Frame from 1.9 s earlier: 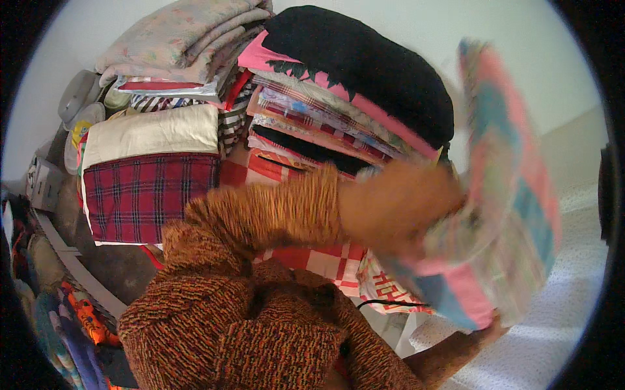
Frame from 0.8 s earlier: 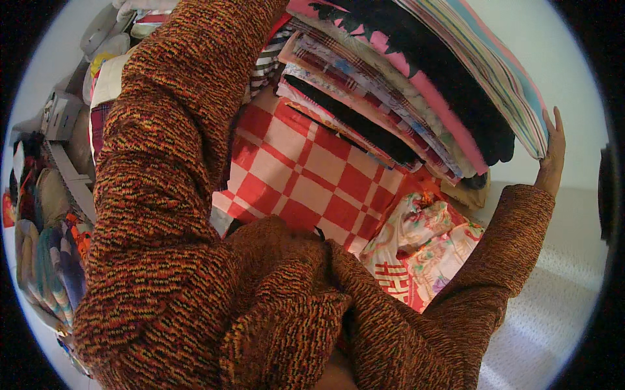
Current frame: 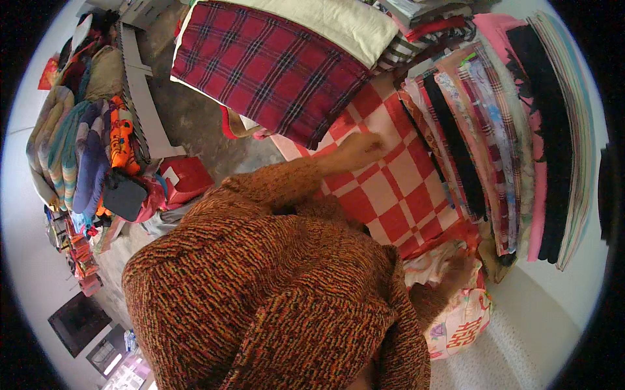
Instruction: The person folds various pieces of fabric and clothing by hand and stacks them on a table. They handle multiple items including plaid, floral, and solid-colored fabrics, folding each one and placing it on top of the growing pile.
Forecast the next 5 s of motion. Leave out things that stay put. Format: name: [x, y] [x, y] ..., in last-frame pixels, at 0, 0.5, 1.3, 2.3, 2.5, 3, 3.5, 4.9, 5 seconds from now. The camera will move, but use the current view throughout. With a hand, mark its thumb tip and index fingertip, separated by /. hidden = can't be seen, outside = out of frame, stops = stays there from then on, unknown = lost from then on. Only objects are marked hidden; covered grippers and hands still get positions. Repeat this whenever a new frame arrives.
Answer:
maroon plaid folded fabric: [269, 70] [265, 70] [265, 71] [255, 69] [248, 66] [242, 55] [259, 71] outside outside
cream folded quilt: [327, 19] [327, 19] [327, 19] [327, 19] [327, 19] [267, 29] [169, 26] stops
left hand: [383, 153]/[384, 147] [265, 110]/[252, 109] [262, 107]/[241, 98] [245, 103]/[246, 111] [234, 107]/[247, 116] [221, 100]/[233, 105] [221, 86]/[211, 93] unknown
right hand: [466, 255]/[470, 248] [398, 229]/[394, 222] [375, 183]/[379, 174] [330, 116]/[331, 114] [337, 90]/[338, 88] [348, 60]/[347, 62] [337, 129]/[347, 123] unknown

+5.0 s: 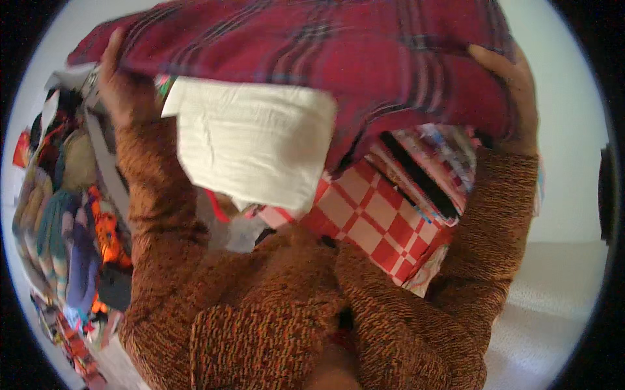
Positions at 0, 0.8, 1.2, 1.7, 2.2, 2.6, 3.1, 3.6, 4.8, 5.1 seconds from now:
maroon plaid folded fabric: [312, 49] [367, 31] [355, 30] [426, 42] hidden [519, 114] [521, 120] [497, 96] stops
cream folded quilt: [254, 141] [254, 141] [254, 141] [254, 141] [254, 141] [254, 141] [254, 141] [254, 141] [194, 158] [240, 148]
left hand: [117, 40]/[132, 26] [272, 146]/[286, 154] [301, 113]/[225, 86] [272, 44]/[258, 30] unknown
right hand: [476, 47]/[459, 19] [469, 4]/outside [513, 5]/outside unknown

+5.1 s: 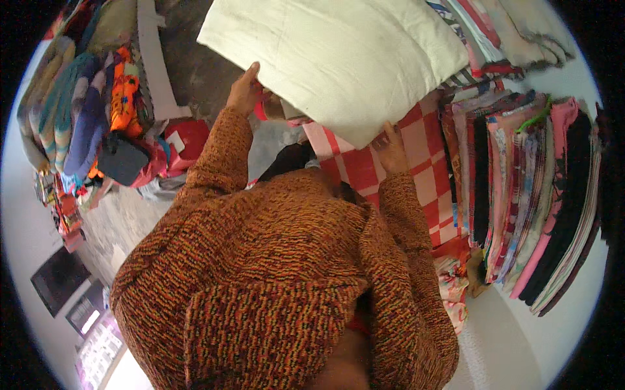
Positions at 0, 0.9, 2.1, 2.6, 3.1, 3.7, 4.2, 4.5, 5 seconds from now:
cream folded quilt: [337, 54] [429, 62] outside [295, 1] [304, 10] [323, 13] [310, 13] [313, 4] hidden
left hand: [257, 64]/[266, 68] [284, 92]/[280, 66] [223, 22]/[253, 25] [204, 32]/[236, 22] [232, 24]/[238, 26] [286, 25]/outside [238, 24]/[245, 25] outside unknown
right hand: [384, 123]/[383, 117] [345, 65]/[369, 57] [464, 29]/[446, 20] [455, 84]/[438, 75] [413, 102]/[406, 93] [408, 103]/[390, 96] [400, 109]/[392, 99] [421, 94]/[410, 86] unknown

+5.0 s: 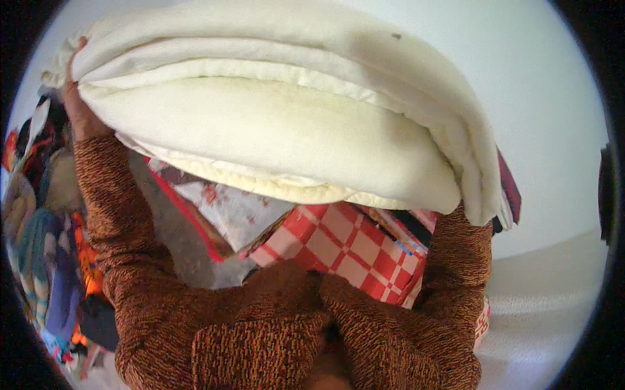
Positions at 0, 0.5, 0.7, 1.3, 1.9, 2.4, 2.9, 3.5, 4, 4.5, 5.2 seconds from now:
cream folded quilt: [288, 107] [520, 75] [540, 113] [549, 135] [492, 165] [508, 176] [497, 179] [491, 167] stops

